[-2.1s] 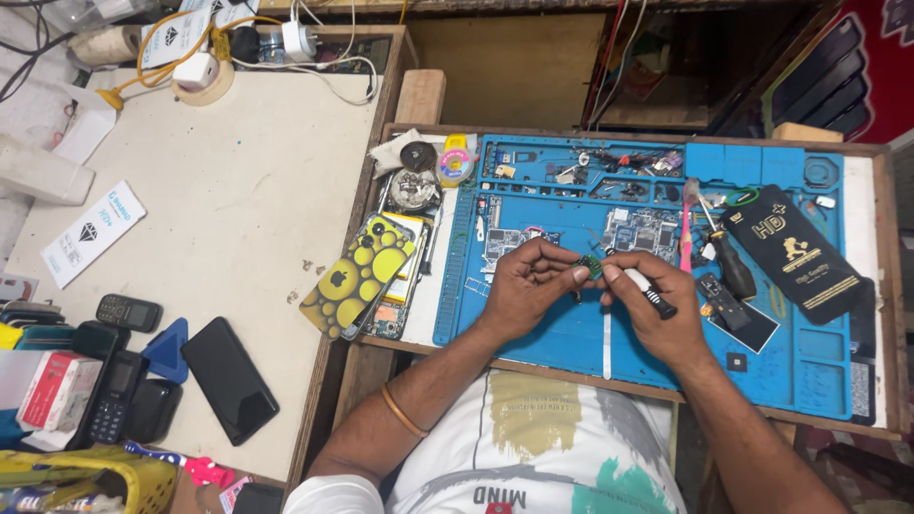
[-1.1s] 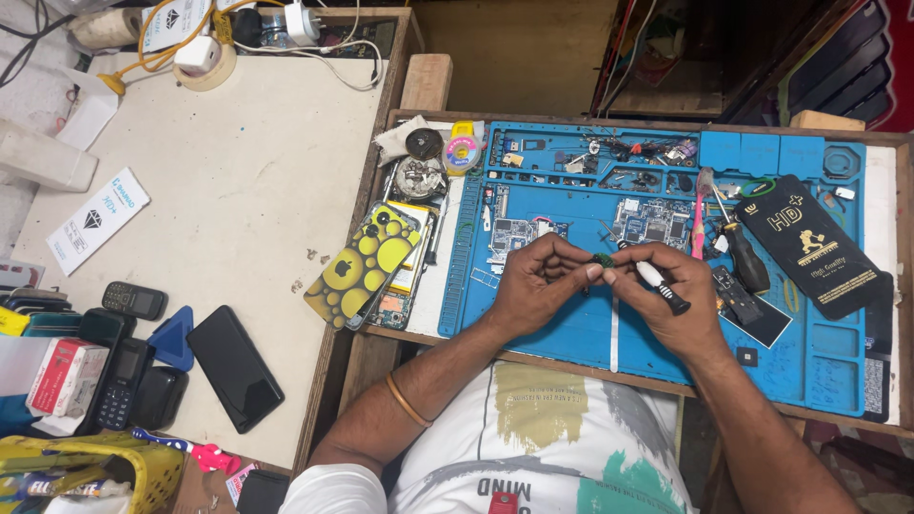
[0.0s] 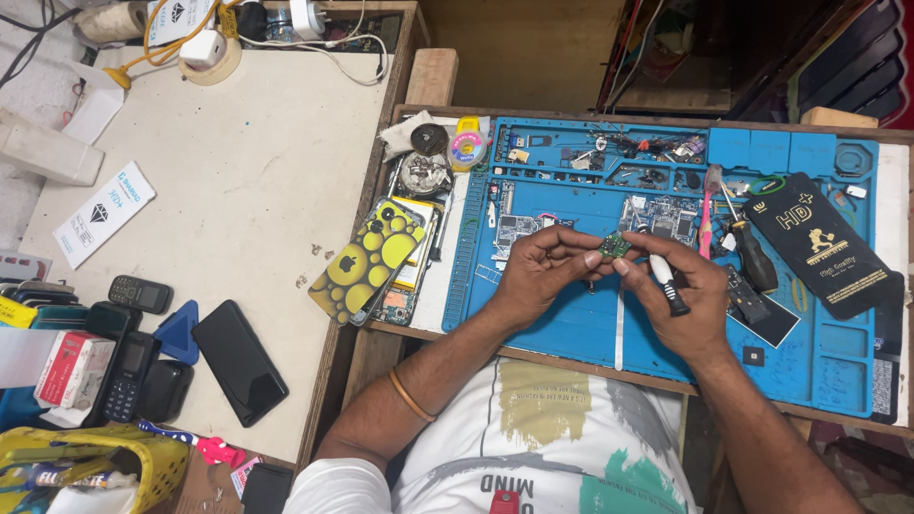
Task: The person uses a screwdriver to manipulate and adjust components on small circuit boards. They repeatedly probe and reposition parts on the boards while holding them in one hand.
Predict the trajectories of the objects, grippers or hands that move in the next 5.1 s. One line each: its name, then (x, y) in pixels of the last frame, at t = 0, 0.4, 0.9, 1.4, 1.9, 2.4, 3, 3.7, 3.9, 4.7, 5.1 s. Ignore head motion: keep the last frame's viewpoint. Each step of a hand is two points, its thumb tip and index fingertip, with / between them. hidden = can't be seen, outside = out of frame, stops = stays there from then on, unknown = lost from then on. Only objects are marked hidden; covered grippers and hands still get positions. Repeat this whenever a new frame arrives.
small green circuit board: (614, 247) (615, 247) (613, 253) (609, 259) (610, 261) (602, 256) (587, 235) stops
black and white precision screwdriver: (660, 268) (660, 272) (661, 275) (658, 271) (651, 281) (647, 280) (660, 285) (657, 291) (656, 292) (638, 313) (653, 303)
left hand: (589, 257)/(598, 245) (589, 259)/(596, 245) (587, 255)/(596, 239) (586, 253)/(598, 240) (596, 263)/(611, 247) (586, 251)/(605, 241) (580, 246)/(587, 225) (576, 245)/(581, 223) (578, 246)/(582, 224) (584, 249)/(582, 241) (573, 242)/(570, 230)
right hand: (622, 268)/(627, 236) (621, 268)/(628, 235) (615, 273)/(628, 248) (615, 274)/(628, 246) (608, 280)/(618, 247) (608, 276)/(620, 244) (634, 269)/(631, 247) (630, 272)/(623, 259) (628, 272)/(624, 258) (602, 285)/(607, 271) (618, 277)/(627, 259)

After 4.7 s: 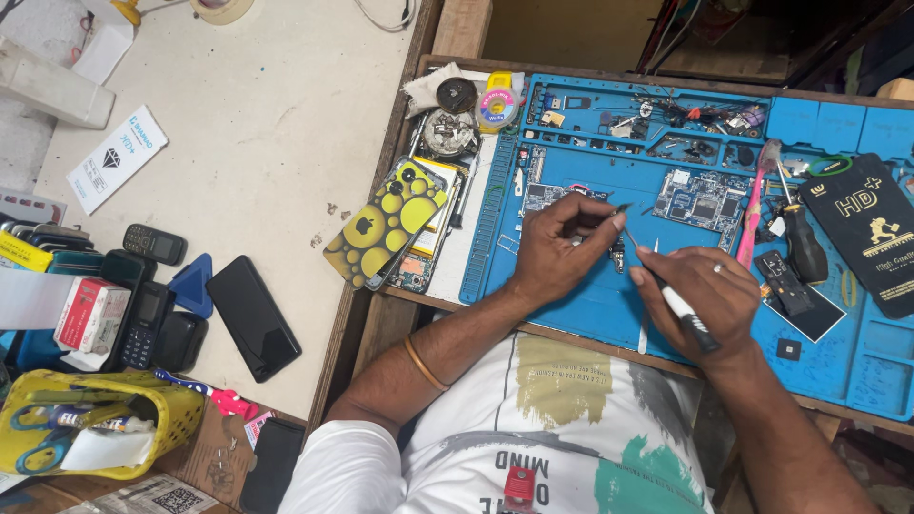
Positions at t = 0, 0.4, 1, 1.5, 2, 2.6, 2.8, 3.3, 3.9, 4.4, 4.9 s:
black and white precision screwdriver: (673, 297) (690, 287) (688, 285) (688, 286) (689, 285) (683, 292) (670, 292) (673, 289) (668, 290) (671, 289) (675, 288)
right hand: (635, 265)/(643, 250) (653, 257)/(666, 238) (650, 254)/(661, 236) (653, 255)/(663, 237) (654, 254)/(663, 236) (646, 259)/(664, 248) (640, 264)/(645, 254) (645, 260)/(653, 247) stops

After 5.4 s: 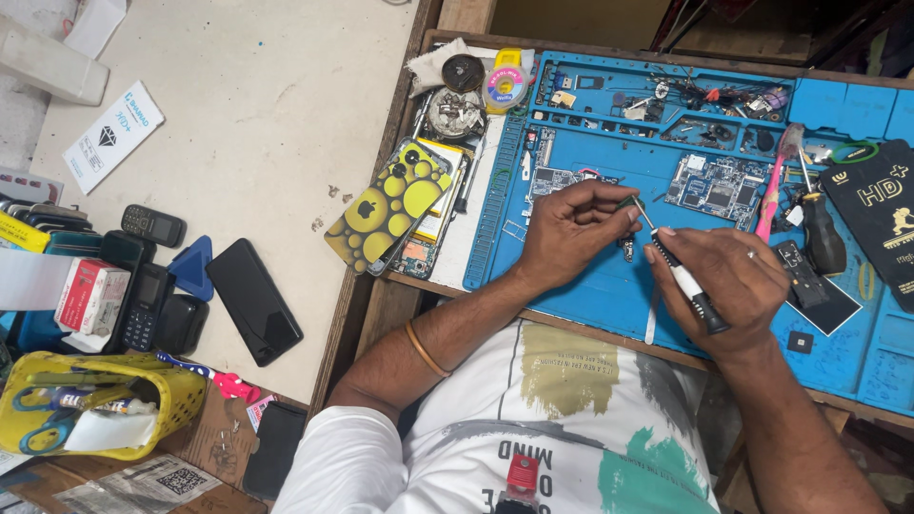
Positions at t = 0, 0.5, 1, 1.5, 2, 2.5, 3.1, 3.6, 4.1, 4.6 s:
small green circuit board: (626, 203) (635, 213) (628, 192) (622, 185) (620, 194) (621, 185) (628, 196) stops
black and white precision screwdriver: (683, 277) (688, 285) (695, 290) (696, 275) (716, 266) (712, 268) (694, 276) (697, 273) (692, 285) (698, 284)
left hand: (629, 214)/(638, 194) (636, 229)/(644, 202) (624, 205)/(629, 179) (615, 201)/(619, 165) (623, 211)/(626, 192) (609, 193)/(623, 184) (616, 202)/(626, 197) (622, 209)/(632, 202) stops
right hand: (652, 247)/(666, 235) (653, 252)/(673, 245) (658, 253)/(676, 247) (667, 240)/(674, 232) (679, 236)/(693, 225) (677, 236)/(688, 225) (661, 246)/(666, 225) (662, 245)/(673, 226) (656, 249)/(666, 239) (661, 253)/(677, 234)

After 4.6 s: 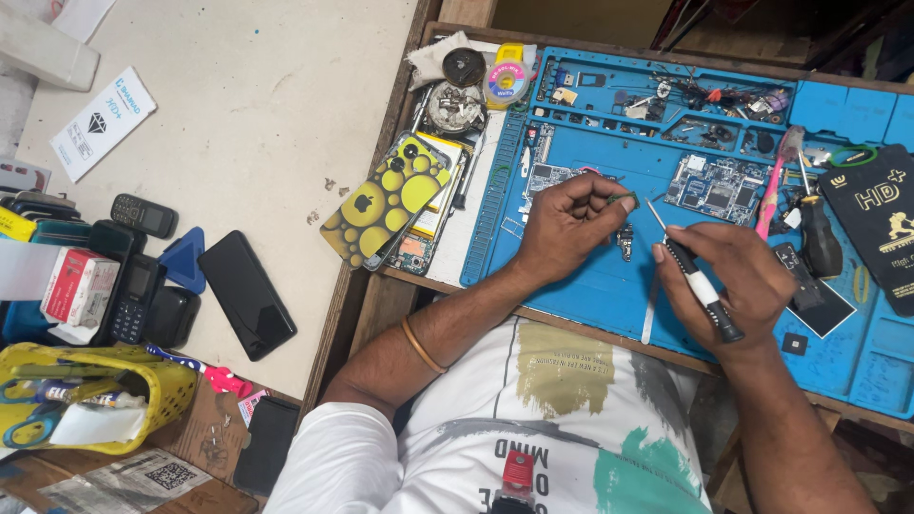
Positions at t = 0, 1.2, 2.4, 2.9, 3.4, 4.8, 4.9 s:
small green circuit board: (626, 198) (631, 204) (632, 204) (629, 210) (611, 246) (641, 213) (641, 217)
black and white precision screwdriver: (698, 283) (685, 284) (692, 280) (674, 287) (648, 313) (725, 255) (725, 257)
left hand: (627, 208)/(629, 201) (633, 219)/(640, 205) (631, 220)/(634, 202) (630, 224)/(635, 204) (609, 258)/(612, 235) (629, 231)/(634, 217) (632, 233)/(635, 218)
right hand: (661, 251)/(678, 232) (651, 245)/(670, 240) (660, 251)/(675, 237) (649, 255)/(663, 250) (622, 286)/(638, 279) (685, 228)/(686, 212) (677, 231)/(684, 214)

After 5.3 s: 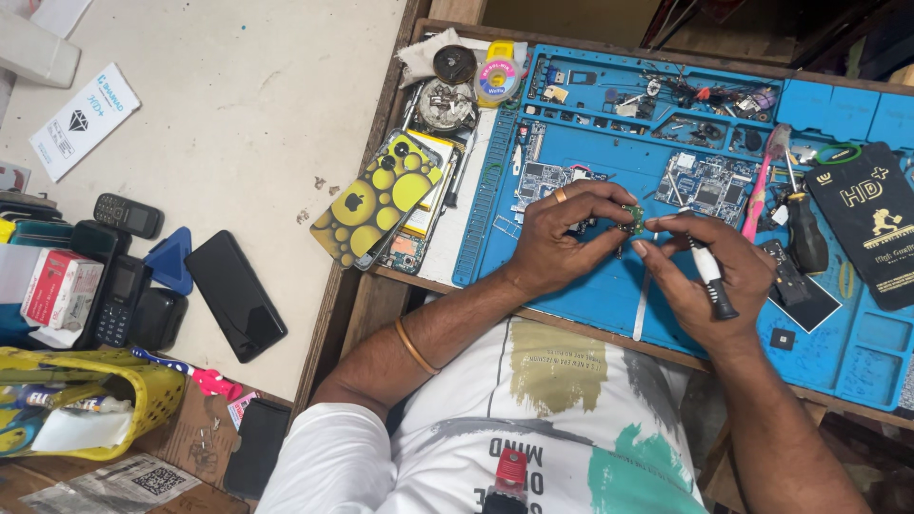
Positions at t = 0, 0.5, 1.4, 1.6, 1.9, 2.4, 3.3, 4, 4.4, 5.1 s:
small green circuit board: (633, 220) (650, 221) (651, 213) (653, 217) (653, 217) (655, 216) (656, 223) (624, 188) stops
black and white precision screwdriver: (704, 261) (726, 253) (729, 249) (732, 249) (731, 249) (737, 243) (712, 258) (730, 255) (705, 261) (678, 267)
left hand: (624, 236)/(626, 218) (633, 241)/(640, 222) (627, 225)/(643, 196) (631, 237)/(644, 203) (633, 240)/(644, 206) (632, 241)/(646, 206) (633, 235)/(651, 204) (612, 197)/(618, 178) (609, 198)/(611, 184) (610, 194)/(621, 178)
right hand: (645, 246)/(665, 223) (666, 236)/(688, 221) (668, 235)/(689, 215) (672, 231)/(694, 211) (671, 233)/(692, 213) (670, 234)/(703, 206) (651, 242)/(689, 210) (690, 235)/(691, 215) (666, 233)/(679, 218) (653, 237)/(661, 222)

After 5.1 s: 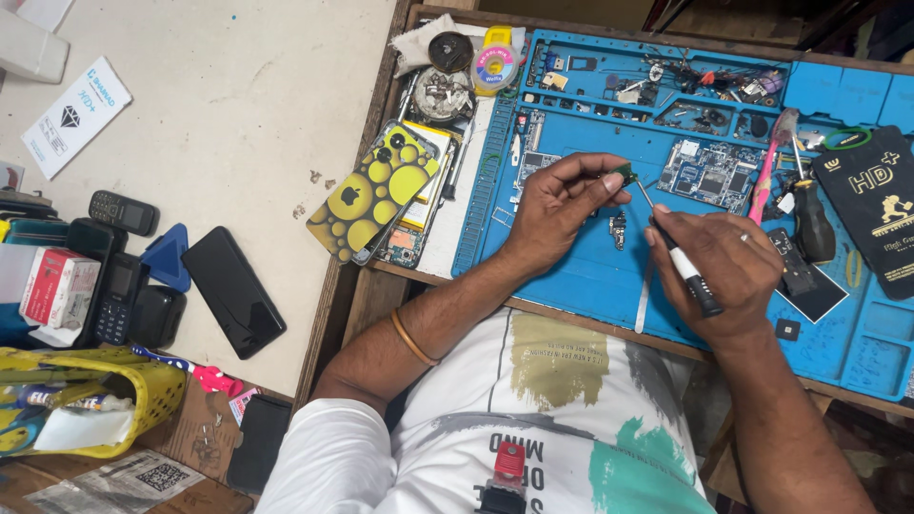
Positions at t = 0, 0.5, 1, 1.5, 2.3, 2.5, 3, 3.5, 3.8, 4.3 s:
black and white precision screwdriver: (680, 258) (665, 265) (661, 274) (658, 275) (673, 265) (677, 268) (678, 266) (676, 269) (679, 272) (685, 261)
left hand: (610, 184)/(621, 167) (611, 186)/(622, 176) (620, 193)/(628, 180) (610, 184)/(618, 170) (612, 191)/(622, 178) (616, 197)/(628, 181) (620, 197)/(631, 178) (618, 194)/(628, 172) (624, 201)/(629, 180) (619, 202)/(627, 179)
right hand: (654, 227)/(662, 213) (643, 234)/(654, 215) (636, 246)/(652, 236) (641, 243)/(641, 231) (650, 232)/(656, 220) (652, 238)/(663, 228) (651, 236)/(669, 225) (643, 236)/(653, 229) (651, 237)/(665, 233) (649, 233)/(665, 221)

